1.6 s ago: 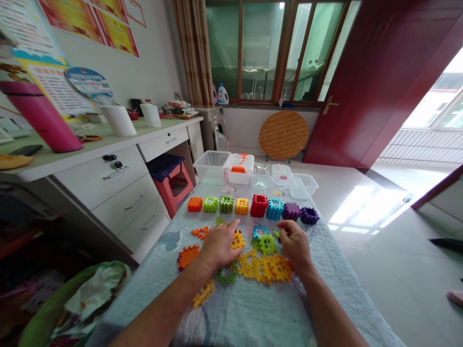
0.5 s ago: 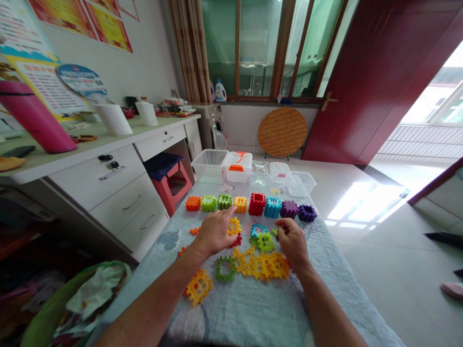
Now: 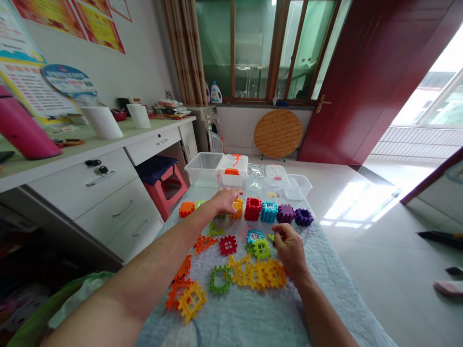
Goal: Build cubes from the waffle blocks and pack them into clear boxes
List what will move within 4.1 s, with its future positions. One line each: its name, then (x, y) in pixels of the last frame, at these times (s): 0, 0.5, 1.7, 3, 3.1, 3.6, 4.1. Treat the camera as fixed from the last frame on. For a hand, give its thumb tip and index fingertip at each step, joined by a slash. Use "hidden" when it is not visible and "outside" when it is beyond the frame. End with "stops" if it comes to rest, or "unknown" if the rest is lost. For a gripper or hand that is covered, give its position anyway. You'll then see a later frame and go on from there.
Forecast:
green square frame tile: (220, 280) (220, 280) (211, 258) (219, 202) stops
left hand: (234, 210)/(242, 195) (235, 213)/(243, 196) (210, 257)/(220, 255) (216, 209)/(222, 201) (216, 209)/(222, 201) (217, 209)/(223, 200) (228, 236)/(232, 225)

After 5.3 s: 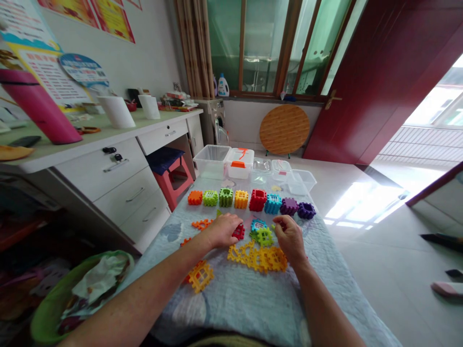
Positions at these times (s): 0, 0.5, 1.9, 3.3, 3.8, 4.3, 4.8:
red grid waffle tile: (238, 230) (252, 206) (258, 192) stops
light blue waffle tile: (258, 226) (258, 226) (258, 226) (258, 226) (255, 227) (263, 221) (281, 216)
lime green grid waffle tile: (265, 236) (265, 236) (265, 236) (265, 236) (261, 235) (274, 229) (283, 241)
left hand: (235, 239)/(241, 229) (254, 216)/(258, 202) (257, 202)/(261, 185) (208, 240)/(210, 228) (206, 238)/(208, 230) (204, 237)/(206, 231) (202, 238)/(204, 231)
right hand: (278, 225)/(273, 223) (278, 226)/(273, 223) (279, 225)/(273, 223) (269, 231)/(263, 227) (252, 238)/(256, 220) (262, 228)/(264, 217) (278, 219)/(282, 216)

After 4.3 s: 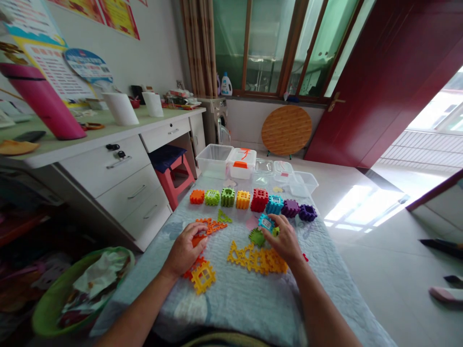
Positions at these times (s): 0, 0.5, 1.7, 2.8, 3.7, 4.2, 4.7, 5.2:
light blue waffle tile: (265, 223) (283, 219) (259, 221) (262, 225) (276, 197) stops
lime green grid waffle tile: (276, 231) (285, 243) (285, 243) (285, 243) (285, 243) (285, 243) (284, 244) (260, 237)
yellow window waffle tile: (203, 277) (203, 277) (203, 277) (203, 277) (203, 277) (203, 276) (214, 259) (217, 251)
left hand: (206, 237)/(208, 230) (204, 238)/(206, 230) (203, 238)/(205, 231) (202, 238)/(205, 232) (203, 238)/(204, 231) (203, 281)/(208, 241) (209, 270)/(215, 243) (228, 252)/(231, 234)
right hand: (264, 229)/(266, 218) (280, 221)/(284, 218) (263, 238)/(256, 236) (266, 232)/(261, 216) (281, 205)/(274, 189) (289, 230)/(288, 228) (294, 240)/(287, 238) (260, 235)/(257, 235)

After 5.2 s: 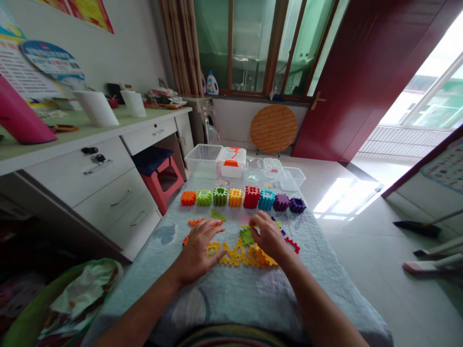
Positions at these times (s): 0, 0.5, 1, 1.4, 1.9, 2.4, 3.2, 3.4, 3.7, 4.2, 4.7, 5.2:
lime green grid waffle tile: (254, 231) (246, 233) (239, 227) (200, 194) (205, 193) stops
left hand: (223, 249)/(225, 231) (240, 240)/(249, 226) (236, 237)/(244, 222) (193, 202)/(201, 191) (198, 201)/(209, 190) (201, 202)/(209, 193) (203, 274)/(209, 248) (207, 258)/(211, 242) (206, 249)/(209, 239) (200, 243)/(203, 237) (232, 240)/(237, 231) (248, 244)/(256, 230)
right hand: (254, 229)/(251, 230) (266, 222)/(266, 226) (268, 221)/(268, 224) (267, 222)/(266, 226) (268, 222)/(267, 225) (269, 222)/(268, 226) (278, 225)/(278, 222) (275, 230)/(273, 221) (266, 227)/(266, 221) (253, 237)/(249, 229) (248, 239)/(250, 234) (268, 220)/(268, 221)

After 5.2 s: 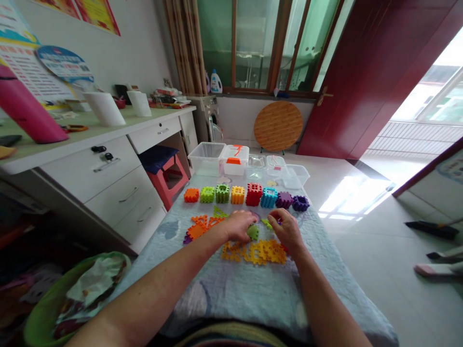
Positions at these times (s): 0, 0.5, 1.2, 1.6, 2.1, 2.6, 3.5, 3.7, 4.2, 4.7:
solid green waffle tile: (252, 232) (221, 189) stops
solid orange waffle tile: (196, 231) (196, 231) (196, 231) (196, 231) (197, 228) (209, 225) (219, 236) stops
orange window waffle tile: (192, 259) (192, 259) (192, 259) (192, 259) (192, 259) (192, 259) (191, 257) (192, 251) (212, 230) (218, 233)
left hand: (249, 241)/(258, 227) (220, 197)/(224, 186) (220, 193)/(227, 184) (207, 208)/(214, 203) (198, 235)/(203, 219) (213, 224)/(215, 224) (195, 266)/(201, 241) (197, 257)/(200, 240) (215, 230)/(221, 229) (224, 245)/(225, 226)

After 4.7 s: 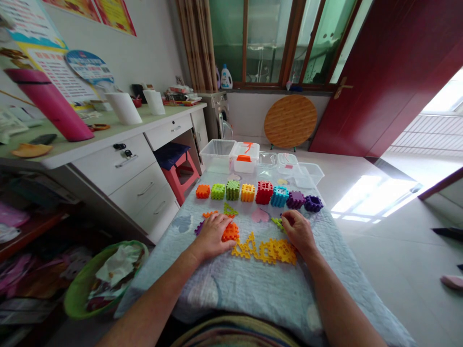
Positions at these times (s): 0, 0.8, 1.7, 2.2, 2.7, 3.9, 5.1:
solid orange waffle tile: (231, 232) (231, 231) (225, 224) (201, 189) stops
orange window waffle tile: (229, 229) (230, 228) (224, 222) (200, 186) stops
solid purple waffle tile: (200, 228) (200, 228) (200, 228) (200, 228) (200, 228) (200, 228) (211, 230)
left hand: (234, 242)/(235, 223) (233, 240)/(234, 224) (225, 233)/(229, 218) (196, 193)/(201, 184) (198, 195)/(208, 183) (199, 197)/(205, 173) (219, 230)/(219, 221)
right hand: (283, 218)/(282, 221) (284, 217)/(282, 220) (284, 218)/(282, 220) (284, 217)/(282, 219) (284, 218)/(282, 220) (294, 214)/(292, 214) (277, 226)/(275, 226)

